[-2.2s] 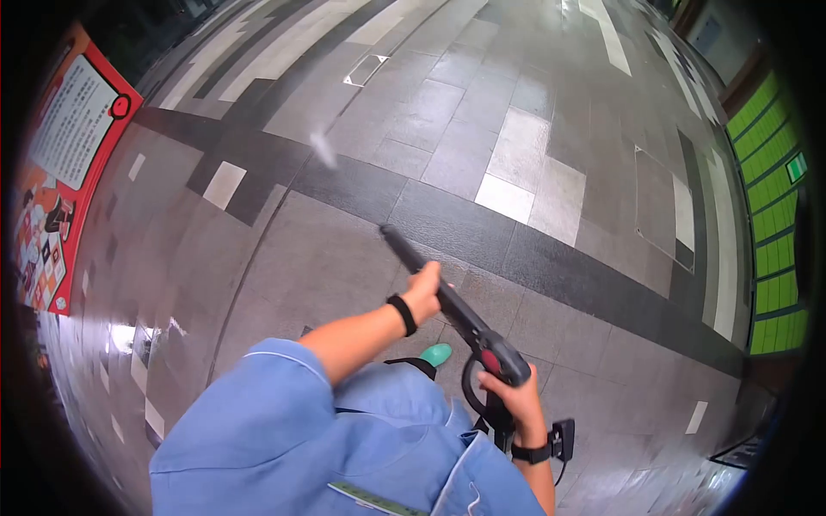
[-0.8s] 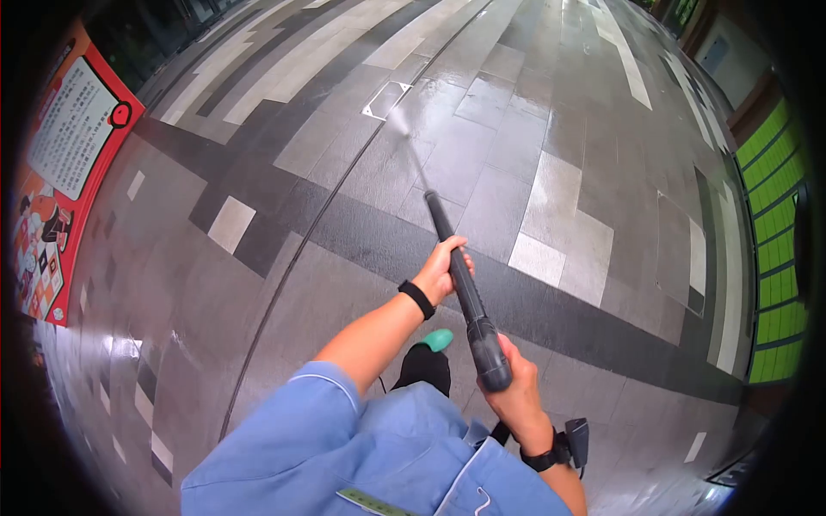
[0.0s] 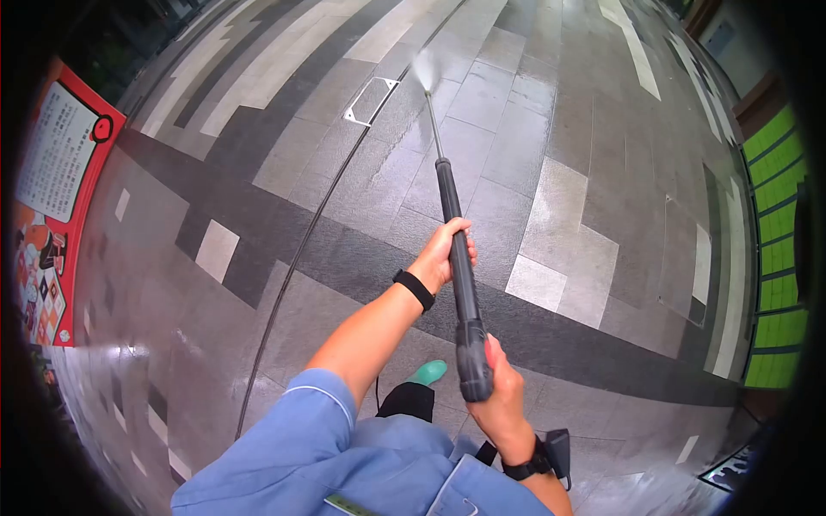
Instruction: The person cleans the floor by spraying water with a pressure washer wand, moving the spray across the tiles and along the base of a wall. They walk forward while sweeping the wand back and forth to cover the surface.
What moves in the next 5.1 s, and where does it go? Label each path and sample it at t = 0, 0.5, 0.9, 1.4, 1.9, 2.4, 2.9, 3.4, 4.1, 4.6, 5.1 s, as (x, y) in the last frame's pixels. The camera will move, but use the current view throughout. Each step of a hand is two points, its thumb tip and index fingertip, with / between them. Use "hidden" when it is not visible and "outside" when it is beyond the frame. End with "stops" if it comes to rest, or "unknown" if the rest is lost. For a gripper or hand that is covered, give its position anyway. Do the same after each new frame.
black pressure washer wand: (454, 226) (429, 365) (454, 357) (474, 505) outside (441, 469) outside (460, 506) (586, 500) (468, 460) (573, 493)
left hand: (466, 226)/(462, 238) (450, 352)/(449, 360) (469, 357)/(464, 365) (485, 493)/(479, 490) outside (444, 427)/(446, 434) outside (473, 469)/(476, 475) (584, 502)/(571, 502) (474, 432)/(473, 439) (581, 487)/(570, 488)
right hand: (471, 377)/(492, 339) (511, 454)/(519, 427) (473, 485)/(497, 457) outside outside outside outside outside outside outside outside

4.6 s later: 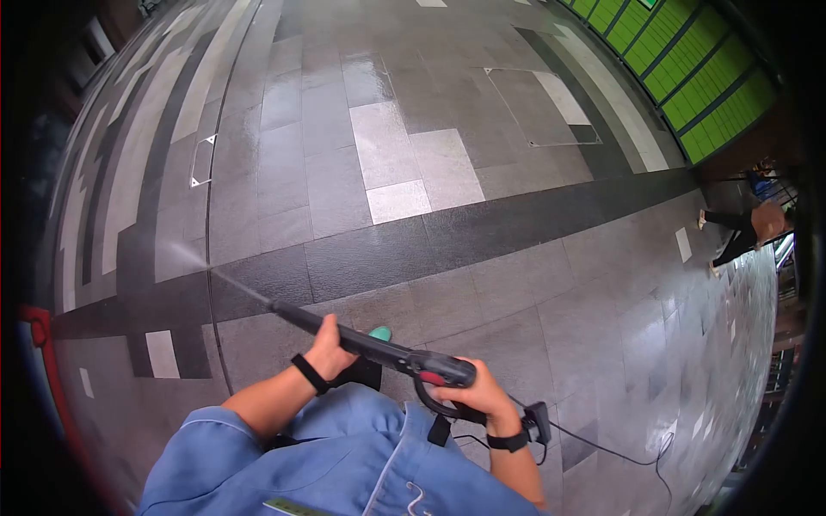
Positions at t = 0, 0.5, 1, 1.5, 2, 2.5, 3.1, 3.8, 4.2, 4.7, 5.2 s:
black pressure washer wand: (329, 330) (496, 311) (421, 263) (362, 282) (589, 285) (610, 287) (671, 224) (670, 208) (704, 204) (671, 190) (702, 190)
left hand: (338, 311)/(354, 324) (510, 304)/(506, 315) (439, 259)/(440, 271) (375, 274)/(383, 288) (589, 286)/(580, 296) (594, 286)/(590, 293) (660, 230)/(655, 238) (660, 212)/(659, 220) (703, 209)/(698, 214) (655, 196)/(655, 201) (704, 194)/(701, 200)
right hand: (438, 396)/(441, 377) (490, 436)/(508, 421) (451, 382)/(466, 364) (449, 361)/(455, 341) (561, 380)/(582, 368) (659, 347)/(652, 344) (702, 264)/(700, 262) (703, 239)/(700, 240) (713, 236)/(716, 234) (704, 212)/(699, 212) (708, 217)/(710, 219)

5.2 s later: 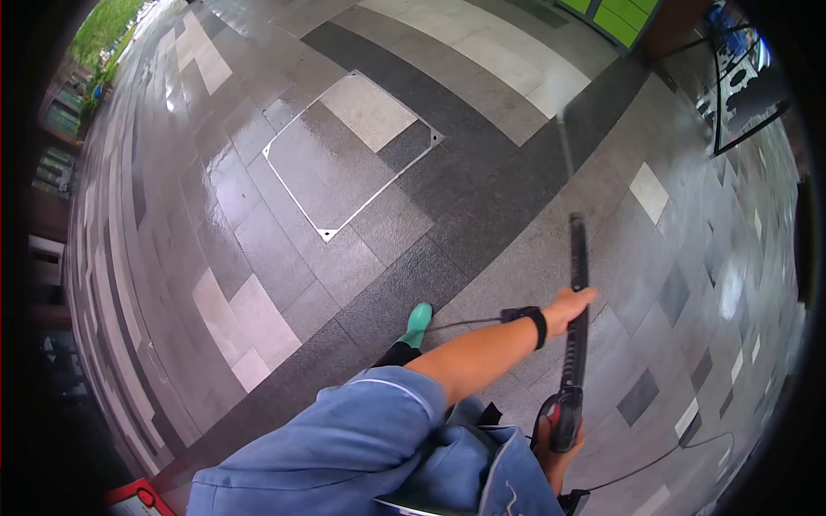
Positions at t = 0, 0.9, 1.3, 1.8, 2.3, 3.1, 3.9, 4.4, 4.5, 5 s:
black pressure washer wand: (580, 284) (521, 248) (389, 297) (407, 281) (462, 233) (552, 251) (347, 249) (440, 212) (377, 231) (364, 208)
left hand: (590, 290)/(582, 301) (533, 252)/(529, 262) (397, 283)/(401, 288) (420, 271)/(424, 277) (473, 220)/(476, 232) (567, 251)/(566, 264) (359, 234)/(370, 241) (454, 202)/(458, 215) (392, 219)/(400, 231) (378, 199)/(385, 212)
right hand: (540, 422)/(563, 409) (514, 380)/(531, 368) (455, 372)/(459, 354) (469, 376)/(477, 358) (482, 354)/(498, 330) (529, 373)/(560, 339) (421, 295)/(420, 268) (468, 310)/(479, 268) (425, 302)/(425, 263) (421, 258)/(427, 237)

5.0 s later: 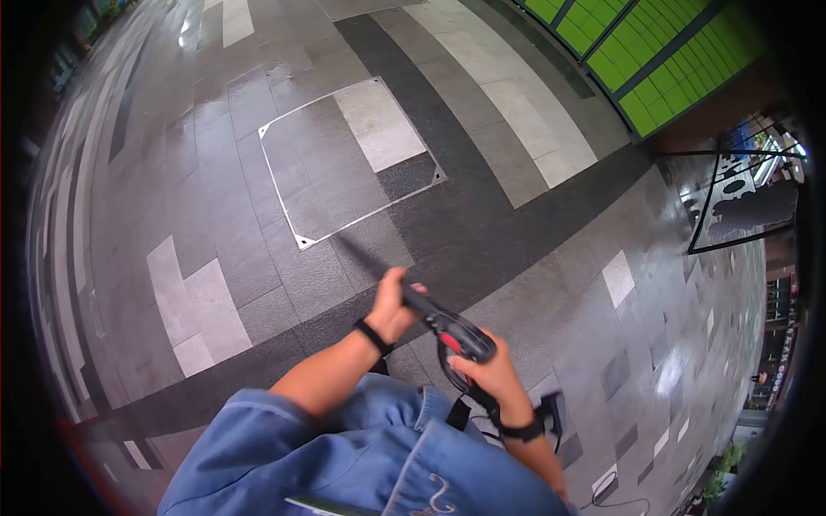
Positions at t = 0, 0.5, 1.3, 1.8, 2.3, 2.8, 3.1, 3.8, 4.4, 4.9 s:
black pressure washer wand: (394, 283) (593, 264) (679, 200) (582, 173) (663, 215) (576, 219) (606, 202) (437, 167) (395, 192) (482, 168)
left hand: (405, 271)/(407, 282) (595, 259)/(592, 269) (683, 208)/(678, 216) (576, 172)/(577, 178) (667, 220)/(664, 229) (565, 207)/(566, 212) (604, 199)/(602, 210) (447, 163)/(447, 172) (415, 188)/(418, 198) (494, 177)/(492, 191)
right hand: (453, 361)/(460, 338) (622, 338)/(629, 318) (681, 257)/(689, 247) (637, 200)/(627, 194) (656, 284)/(667, 269) (649, 259)/(643, 250) (634, 285)/(635, 268) (502, 234)/(502, 221) (477, 266)/(481, 246) (478, 277)/(500, 246)

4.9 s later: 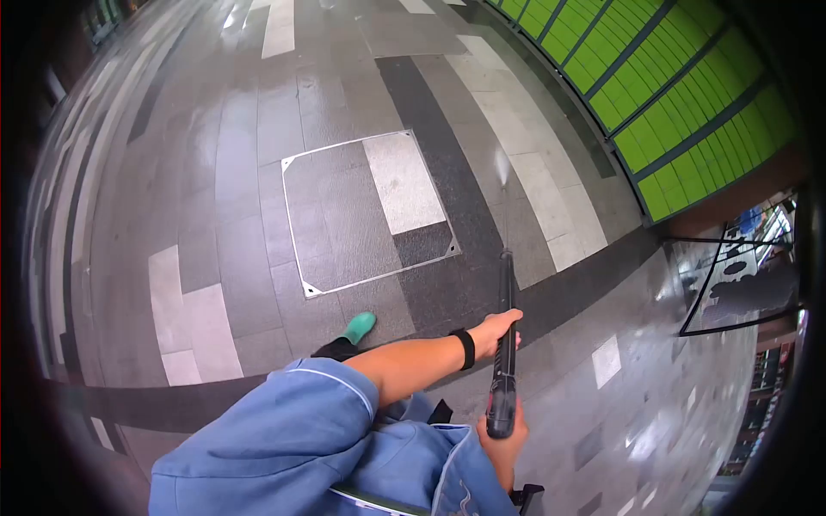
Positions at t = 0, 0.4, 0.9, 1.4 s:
black pressure washer wand: (507, 310) (398, 274) (455, 243) (443, 208)
left hand: (514, 311)/(509, 320) (420, 269)/(419, 280) (469, 246)/(468, 259) (459, 215)/(459, 230)
right hand: (484, 418)/(508, 395) (472, 360)/(479, 343) (460, 342)/(481, 320) (438, 303)/(458, 285)

